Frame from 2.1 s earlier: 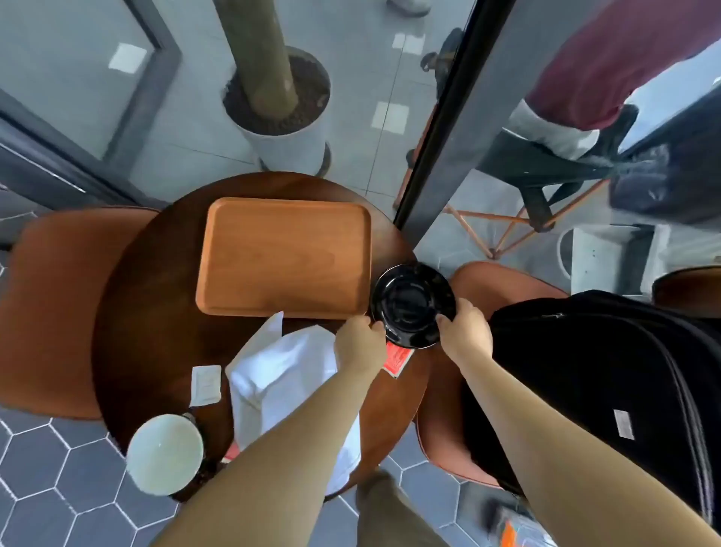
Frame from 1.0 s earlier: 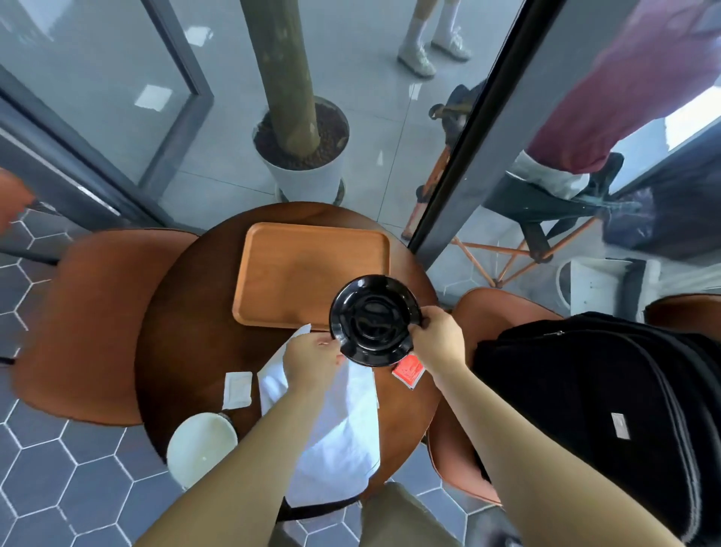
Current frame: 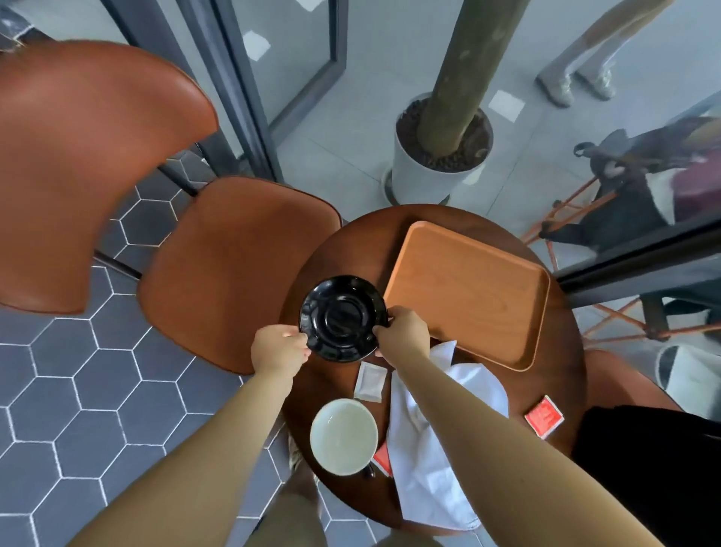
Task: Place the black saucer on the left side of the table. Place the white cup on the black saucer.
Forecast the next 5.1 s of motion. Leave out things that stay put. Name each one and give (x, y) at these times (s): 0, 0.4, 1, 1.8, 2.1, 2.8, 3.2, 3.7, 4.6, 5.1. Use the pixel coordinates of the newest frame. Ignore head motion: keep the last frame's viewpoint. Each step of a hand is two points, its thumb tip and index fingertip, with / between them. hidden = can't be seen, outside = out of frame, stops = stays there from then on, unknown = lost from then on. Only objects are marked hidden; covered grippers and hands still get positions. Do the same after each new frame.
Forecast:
black saucer: (344, 318) (339, 313) (337, 306) (333, 284) stops
cup, white inside and black outside: (344, 436) (344, 436) (344, 436) (344, 436) (344, 436) (344, 436) (343, 436) (351, 429) (352, 279) (343, 272)
left hand: (301, 339)/(305, 335) (298, 326)/(299, 322) (324, 368)/(305, 341) (326, 369)/(303, 338) (326, 370)/(303, 337) (319, 369)/(308, 337) (314, 373)/(311, 346) (315, 374)/(312, 344) (329, 363)/(315, 332) (329, 364)/(315, 332)
right hand: (382, 331)/(378, 326) (374, 328)/(379, 309) (330, 358)/(349, 288) (320, 325)/(348, 261) (320, 324)/(349, 260) (393, 426)/(386, 427) (360, 462)/(370, 460) (374, 449)/(378, 456) (364, 304)/(363, 307) (351, 295)/(356, 297)

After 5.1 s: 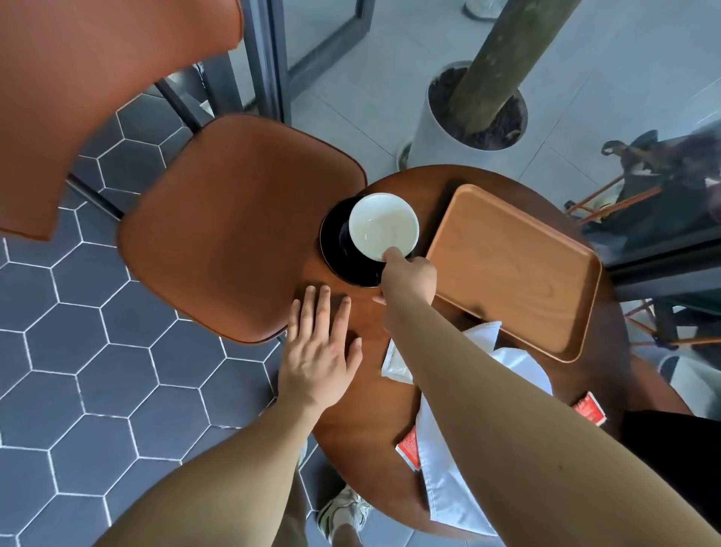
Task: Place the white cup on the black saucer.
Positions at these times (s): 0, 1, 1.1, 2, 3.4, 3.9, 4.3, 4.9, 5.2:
left hand: (353, 335)/(339, 296) (349, 335)/(337, 297) (349, 335)/(337, 297) (388, 265)/(363, 265) (360, 268)/(345, 256) (358, 269)/(345, 255) (355, 270)/(344, 260) stops
right hand: (392, 254)/(394, 259) (447, 387)/(463, 347) (446, 385)/(462, 346) (450, 385)/(464, 349) stops

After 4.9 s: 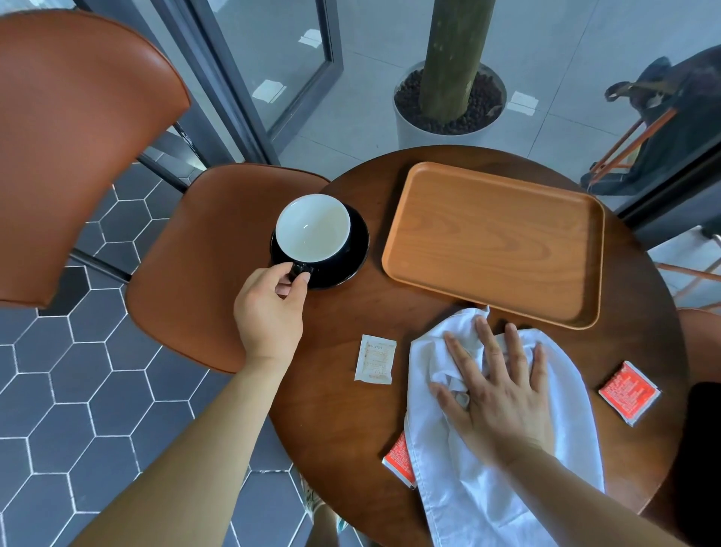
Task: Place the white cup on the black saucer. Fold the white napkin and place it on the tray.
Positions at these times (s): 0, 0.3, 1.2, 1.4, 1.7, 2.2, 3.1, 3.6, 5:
white cloth napkin: (496, 434) (496, 434) (496, 434) (496, 434) (499, 441) (517, 397) (465, 354) (463, 355) (457, 371)
left hand: (303, 273)/(294, 265) (297, 273)/(290, 265) (370, 364)/(378, 343) (422, 340)/(417, 308) (443, 324)/(429, 304) (401, 308)/(406, 308) (384, 400)/(367, 383) (380, 402)/(378, 407) (415, 404)/(408, 370)
right hand: (440, 381)/(453, 337) (440, 381)/(453, 336) (463, 388)/(482, 329) (565, 385)/(577, 369) (565, 407)/(586, 402) (677, 399)/(670, 398) (626, 384)/(610, 397) (598, 373)/(583, 394) (634, 323)/(633, 329)

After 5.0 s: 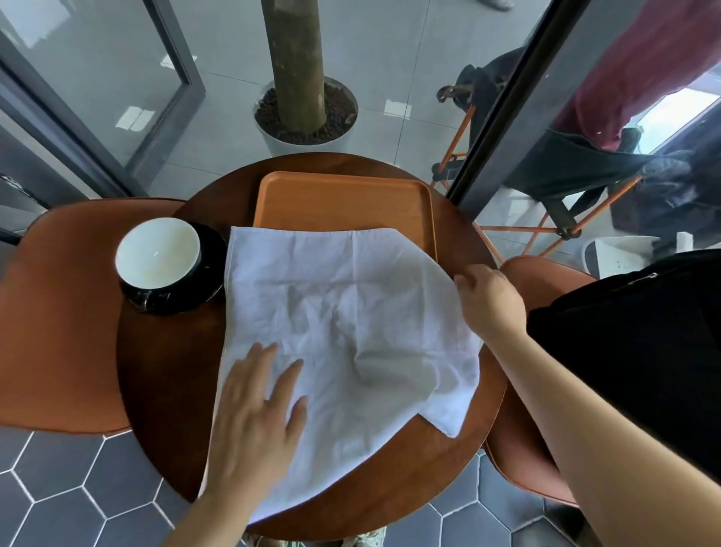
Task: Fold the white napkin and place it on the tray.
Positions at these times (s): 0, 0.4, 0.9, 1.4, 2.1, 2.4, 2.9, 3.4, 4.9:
white cloth napkin: (338, 355) (345, 346) (347, 338) (348, 342) (343, 360) (351, 353) (360, 363) (362, 365) (369, 441)
left hand: (296, 395)/(288, 367) (313, 405)/(294, 358) (312, 406)/(295, 358) (282, 395)/(261, 365) (220, 486)/(194, 445) (208, 474)/(186, 437) (192, 488)/(193, 485) (215, 507)/(217, 483) (164, 494)/(169, 491)
right hand: (460, 275)/(464, 281) (426, 223)/(413, 239) (459, 226)/(461, 208) (483, 353)/(478, 353) (483, 373)/(486, 381) (477, 399)/(489, 392) (506, 421)/(506, 418) (517, 435)/(519, 429) (553, 430)/(557, 443)

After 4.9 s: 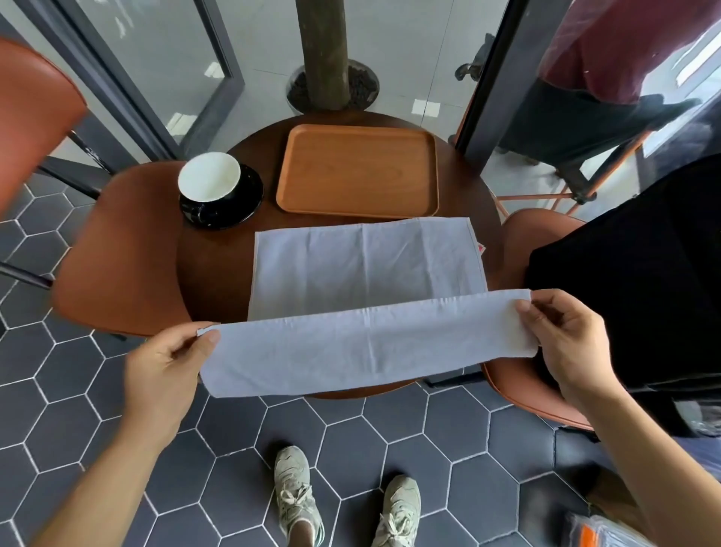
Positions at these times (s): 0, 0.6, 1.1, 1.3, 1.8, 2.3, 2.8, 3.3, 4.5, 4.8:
white cloth napkin: (367, 307) (364, 284) (367, 280) (371, 282) (375, 280) (370, 276) (370, 276) (370, 276) (341, 271) (351, 273)
left hand: (213, 332)/(217, 324) (228, 246)/(232, 237) (254, 232)/(256, 223) (260, 248)/(261, 230) (259, 246)/(255, 230) (337, 283)/(317, 252) (328, 288)/(311, 253) (259, 329)/(231, 312) (233, 299)/(230, 302) (273, 283)/(272, 282)
right hand: (520, 300)/(519, 301) (500, 230)/(495, 231) (473, 211)/(469, 213) (474, 222)/(474, 229) (473, 217)/(479, 224) (359, 285)/(363, 254) (413, 297)/(430, 256) (413, 293)/(428, 262) (346, 292)/(347, 272) (276, 215)/(287, 238)

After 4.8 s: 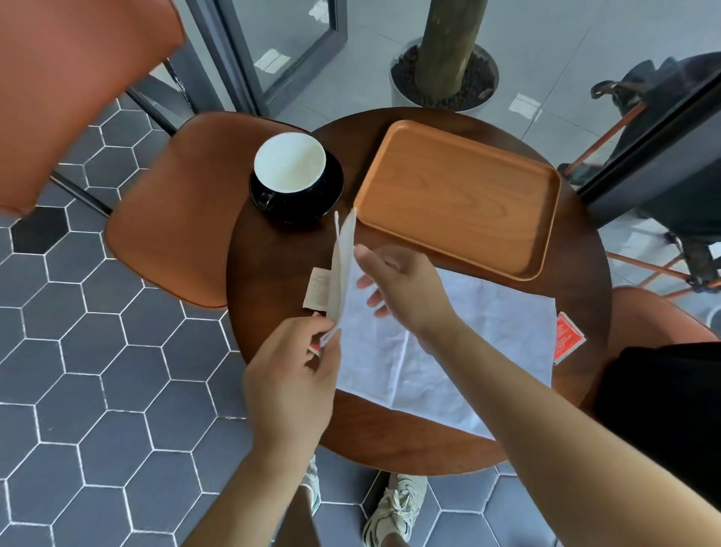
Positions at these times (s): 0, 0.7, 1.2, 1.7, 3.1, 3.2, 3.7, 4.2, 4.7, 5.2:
white cloth napkin: (422, 344) (450, 345) (477, 343) (491, 354) (480, 355) (480, 355) (480, 355) (482, 350) (467, 346) (454, 360)
left hand: (330, 328)/(328, 326) (418, 359)/(425, 359) (498, 394)/(512, 405) (550, 423)/(564, 429) (461, 352)/(438, 304) (449, 375)/(439, 336) (390, 398)/(398, 405) (414, 382)/(416, 377) (404, 375)/(400, 352) (380, 368)/(377, 368)
right hand: (355, 245)/(357, 269) (431, 257)/(448, 270) (505, 269)/(500, 281) (551, 297)/(548, 305) (495, 387)/(517, 349) (501, 396)/(520, 358) (523, 454)/(528, 412) (517, 451)/(532, 403) (539, 412)/(525, 406) (527, 388)/(524, 391)

